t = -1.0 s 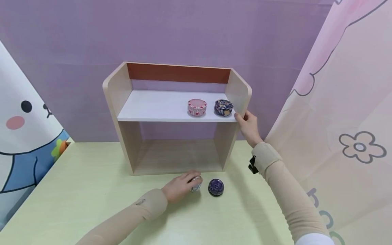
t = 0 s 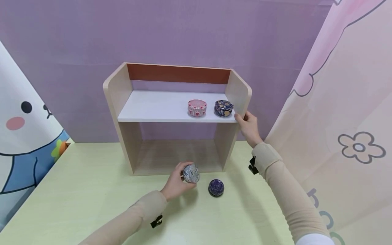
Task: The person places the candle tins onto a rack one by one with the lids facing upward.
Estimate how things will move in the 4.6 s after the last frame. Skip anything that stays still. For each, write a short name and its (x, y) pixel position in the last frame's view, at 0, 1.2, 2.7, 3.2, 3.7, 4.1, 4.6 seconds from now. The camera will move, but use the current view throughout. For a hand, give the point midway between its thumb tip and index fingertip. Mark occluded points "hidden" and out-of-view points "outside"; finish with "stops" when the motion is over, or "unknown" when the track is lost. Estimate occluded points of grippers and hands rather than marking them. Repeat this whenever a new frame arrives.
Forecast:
black-and-white patterned candle tin: (190, 174) (188, 172) (184, 151) (181, 137) (173, 120) (170, 110) (169, 106)
left hand: (194, 175) (190, 172) (187, 152) (184, 137) (177, 120) (172, 109) (172, 105)

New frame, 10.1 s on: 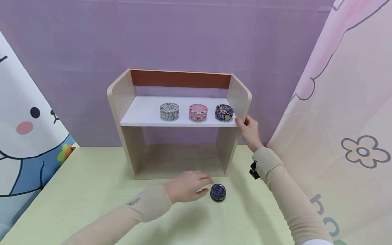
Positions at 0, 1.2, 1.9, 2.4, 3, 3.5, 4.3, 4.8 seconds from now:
dark purple candle tin: (218, 193) (220, 189) hidden hidden hidden (218, 193) (208, 189) (202, 183)
left hand: (209, 187) (222, 200) (223, 194) (221, 195) (221, 193) (216, 190) (211, 188) (207, 184)

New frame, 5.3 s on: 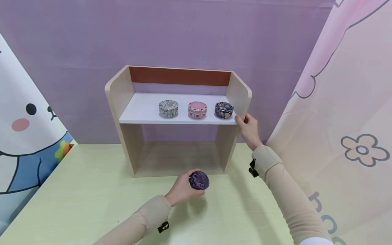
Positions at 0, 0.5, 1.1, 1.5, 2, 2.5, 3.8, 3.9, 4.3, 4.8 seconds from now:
dark purple candle tin: (198, 180) (194, 176) (183, 169) (171, 157) (153, 142) (137, 123) (139, 106) stops
left hand: (202, 181) (197, 178) (186, 169) (174, 158) (155, 140) (139, 121) (137, 102) (138, 103) stops

